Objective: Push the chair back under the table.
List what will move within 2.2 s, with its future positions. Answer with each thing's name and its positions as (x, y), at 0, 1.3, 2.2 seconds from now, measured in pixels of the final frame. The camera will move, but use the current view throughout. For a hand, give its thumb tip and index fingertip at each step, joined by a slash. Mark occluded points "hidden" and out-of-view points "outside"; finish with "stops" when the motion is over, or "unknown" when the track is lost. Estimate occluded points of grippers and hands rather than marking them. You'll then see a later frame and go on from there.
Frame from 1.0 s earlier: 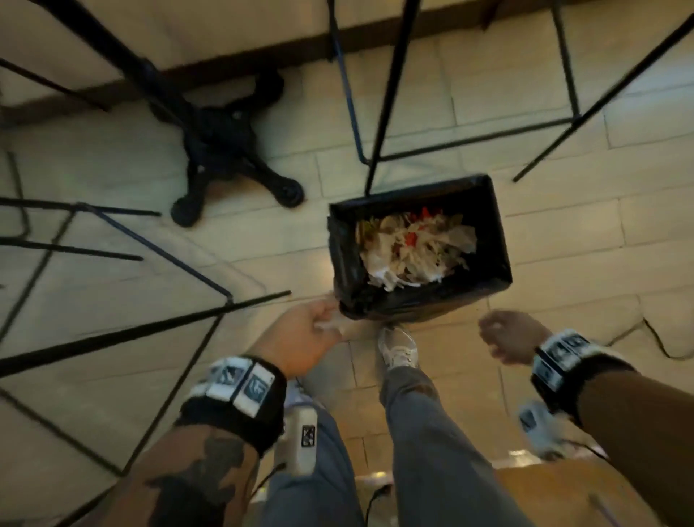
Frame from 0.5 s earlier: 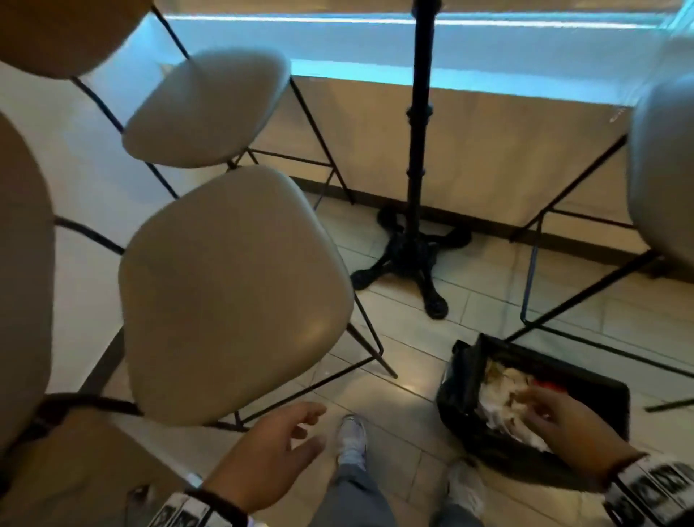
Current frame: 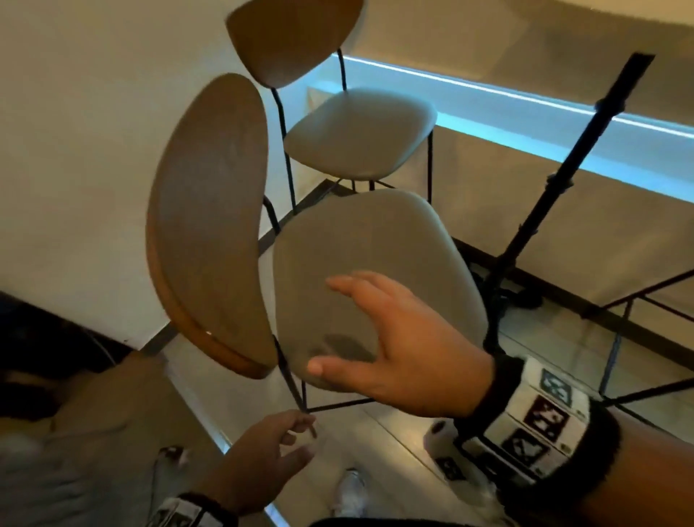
gray cushioned chair with wooden backrest: (342, 261) (447, 271) (567, 178)
left hand: (321, 443)/(317, 421) (359, 254)/(338, 218) (465, 215)/(431, 185)
right hand: (310, 368)/(323, 273) (452, 418)/(498, 332) (524, 220)/(587, 262)

